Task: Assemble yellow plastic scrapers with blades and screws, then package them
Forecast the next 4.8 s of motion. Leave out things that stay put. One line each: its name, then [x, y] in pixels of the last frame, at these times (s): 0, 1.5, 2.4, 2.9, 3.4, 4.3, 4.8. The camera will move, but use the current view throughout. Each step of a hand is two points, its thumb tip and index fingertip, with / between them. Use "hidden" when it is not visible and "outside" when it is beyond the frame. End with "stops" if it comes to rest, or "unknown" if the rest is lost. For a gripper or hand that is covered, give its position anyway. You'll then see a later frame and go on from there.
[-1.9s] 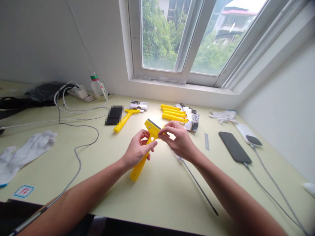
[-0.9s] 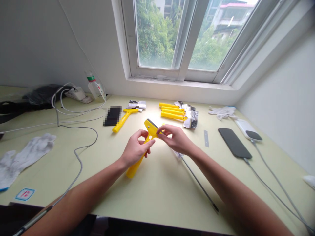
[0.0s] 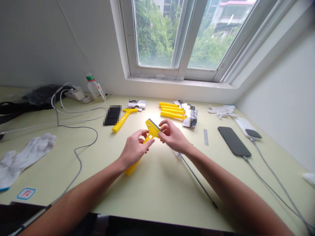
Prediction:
yellow plastic scraper with blade: [143, 147] [146, 153] [144, 150] [144, 150] [144, 151] [140, 148] [139, 146]
screwdriver with clear and pink handle: [189, 168] [189, 168] [189, 168] [188, 150] [187, 116] [182, 121] [184, 117]
left hand: [155, 141]/[150, 134] [154, 138]/[153, 133] [152, 137]/[149, 133] [150, 135]/[148, 133] [151, 137]/[149, 134] [147, 134]/[144, 130] [146, 133]/[142, 127]
right hand: [159, 134]/[160, 129] [159, 134]/[158, 135] [166, 132]/[167, 131] [182, 126]/[182, 121] [207, 101]/[215, 98] [196, 121]/[201, 106] [199, 117]/[199, 101]

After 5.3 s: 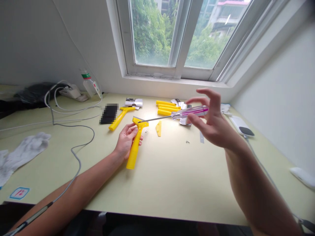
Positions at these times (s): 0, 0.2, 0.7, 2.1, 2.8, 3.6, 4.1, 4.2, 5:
yellow plastic scraper with blade: [135, 143] [135, 142] [135, 143] [135, 143] [134, 143] [136, 144] [136, 142] [136, 143] [157, 129]
screwdriver with clear and pink handle: [174, 116] [175, 116] [176, 116] [175, 117] [175, 114] [182, 114] [166, 140] stops
left hand: [141, 128]/[137, 124] [141, 128]/[137, 124] [140, 127]/[136, 124] [142, 129]/[138, 125] [142, 128]/[137, 125] [141, 128]/[137, 122] [142, 128]/[135, 121] [143, 129]/[137, 122] [157, 131]/[155, 125]
right hand: [191, 116]/[194, 95] [190, 115]/[190, 100] [189, 113]/[190, 101] [191, 115]/[194, 96] [191, 114]/[191, 99] [198, 116]/[200, 105] [179, 142]/[173, 134] [178, 148]/[170, 138] [166, 125]/[167, 128]

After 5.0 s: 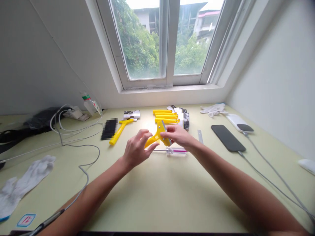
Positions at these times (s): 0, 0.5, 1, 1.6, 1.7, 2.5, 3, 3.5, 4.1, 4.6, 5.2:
yellow plastic scraper with blade: [153, 138] [168, 116] [182, 107] [172, 119] [171, 120] [146, 129] [159, 122] [174, 116] [168, 117] stops
black and white card packaging sleeve: [133, 115] [134, 115] [152, 127] [157, 131] [157, 131] [154, 123] [171, 114] [187, 112] [182, 117] stops
yellow plastic scraper body: [119, 131] [119, 131] [119, 131] [119, 131] [119, 131] [119, 131] [119, 131] [119, 131] [119, 131] [119, 128] [130, 127]
left hand: [153, 140]/[150, 135] [141, 116]/[129, 107] [155, 138]/[148, 122] [160, 145]/[158, 129] [161, 145]/[158, 128] [161, 139]/[148, 122] [159, 134]/[160, 117] [154, 142]/[157, 137] [144, 140]/[145, 140] [126, 130]/[123, 128] [135, 124]/[139, 123]
right hand: [160, 133]/[162, 136] [179, 113]/[180, 115] [197, 101]/[198, 104] [183, 112]/[184, 115] [183, 112]/[184, 115] [166, 121]/[163, 114] [172, 115]/[173, 116] [186, 112]/[192, 109] [179, 118]/[178, 116] [160, 143]/[157, 144] [171, 135]/[166, 136]

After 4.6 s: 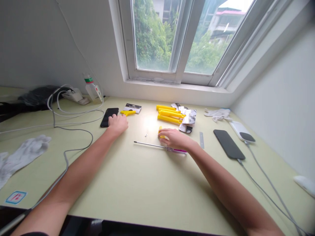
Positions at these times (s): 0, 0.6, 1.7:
yellow plastic scraper body: [121, 118] [133, 119] [129, 117]
left hand: [127, 121]/[125, 118] [139, 116]/[143, 116] [137, 112]/[136, 116]
right hand: [162, 140]/[158, 141] [173, 133]/[169, 134] [174, 135]/[173, 136]

